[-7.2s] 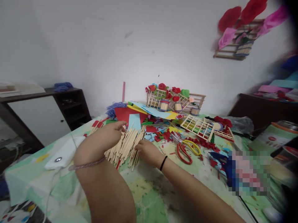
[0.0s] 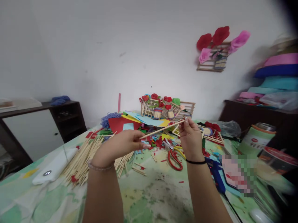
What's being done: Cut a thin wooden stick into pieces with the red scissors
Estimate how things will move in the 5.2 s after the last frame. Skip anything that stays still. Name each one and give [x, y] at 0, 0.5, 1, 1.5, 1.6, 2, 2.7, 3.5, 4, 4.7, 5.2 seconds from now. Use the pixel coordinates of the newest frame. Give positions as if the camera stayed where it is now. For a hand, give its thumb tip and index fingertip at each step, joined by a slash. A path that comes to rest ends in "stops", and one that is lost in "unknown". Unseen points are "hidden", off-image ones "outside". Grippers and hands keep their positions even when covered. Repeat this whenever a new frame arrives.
long thin wooden stick: [162, 129] [171, 130] [165, 128] [149, 133] [148, 133] [151, 138] [167, 142] [169, 145] [170, 144] [174, 144] [177, 146]
short wooden stick piece: [139, 166] [139, 166] [139, 166] [139, 166] [139, 166] [153, 144] [169, 131] [168, 130] [167, 131] [164, 137] [165, 138]
left hand: [149, 144]/[145, 146] [158, 141]/[155, 145] [162, 136]/[160, 139] [155, 126]/[154, 120] [155, 126]/[152, 115] [159, 128]/[158, 122] [176, 134]/[172, 132] [177, 137]/[172, 139] [177, 137]/[173, 142] [167, 138]/[164, 136] [167, 141]/[166, 138]
right hand: [186, 119]/[186, 119] [189, 121]/[190, 116] [165, 124]/[164, 125] [139, 152]/[144, 154] [137, 160]/[143, 161] [147, 142]/[150, 146] [173, 123]/[171, 126] [170, 123]/[167, 124] [170, 125]/[166, 127] [166, 138]/[164, 140] [168, 141]/[166, 144]

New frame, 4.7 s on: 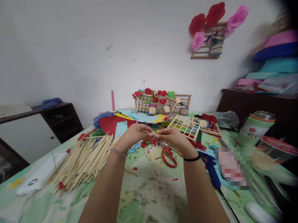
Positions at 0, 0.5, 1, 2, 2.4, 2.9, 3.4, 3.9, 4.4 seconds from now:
long thin wooden stick: [164, 142] [167, 144] [165, 147] [158, 145] [159, 148] [160, 115] [149, 104] [153, 105] [157, 108]
short wooden stick piece: [155, 134] [156, 136] [155, 141] [153, 145] [156, 148] [153, 126] [144, 120] [145, 124] [148, 124]
left hand: [155, 136]/[154, 134] [155, 139]/[156, 136] [158, 139]/[155, 141] [151, 143]/[149, 145] [162, 155]/[155, 159] [159, 129]/[156, 134] [151, 124]/[148, 127] [154, 125]/[151, 130] [157, 126]/[154, 132]
right hand: [155, 136]/[153, 139] [156, 140]/[156, 142] [155, 144]/[156, 147] [158, 146]/[159, 150] [158, 152]/[160, 155] [284, 126]/[277, 82] [255, 153]/[251, 152] [179, 167]/[176, 150] [168, 156]/[170, 149]

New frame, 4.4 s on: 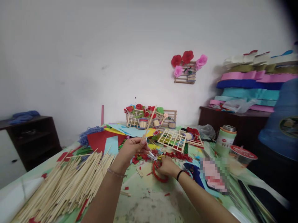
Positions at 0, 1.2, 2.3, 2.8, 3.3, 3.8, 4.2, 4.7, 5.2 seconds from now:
long thin wooden stick: [149, 125] [164, 134] [164, 137] [165, 141] [164, 143] [163, 143] [173, 135] [177, 132] [171, 136]
short wooden stick piece: [144, 139] [153, 148] [155, 148] [156, 151] [154, 152] [151, 153] [128, 181] [124, 189] [131, 187]
scissors with red and yellow handles: [158, 165] [175, 157] [171, 159] [173, 162] [171, 165] [168, 165] [178, 159] [189, 160] [188, 160]
left hand: [150, 141]/[148, 146] [159, 150]/[155, 161] [159, 152]/[154, 161] [160, 156]/[154, 163] [159, 155]/[152, 163] [155, 153]/[150, 160] [129, 179]/[124, 187] [124, 188]/[124, 192] [143, 146]/[144, 143]
right hand: [160, 171]/[161, 163] [175, 175]/[171, 165] [169, 170]/[167, 169] [165, 172]/[168, 171] [167, 174]/[169, 173] [166, 169]/[169, 169] [170, 161]/[172, 160] [175, 160]/[177, 160] [172, 164]/[174, 162]

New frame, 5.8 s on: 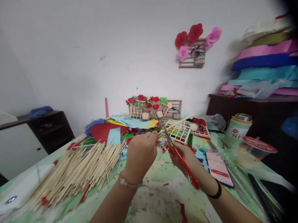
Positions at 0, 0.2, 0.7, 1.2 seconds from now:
left hand: [153, 138]/[156, 136] [152, 138]/[154, 137] [151, 139]/[153, 142] [153, 140]/[153, 144]
right hand: [169, 156]/[172, 155] [165, 156]/[170, 155] [162, 153]/[162, 151] [169, 160]/[169, 156]

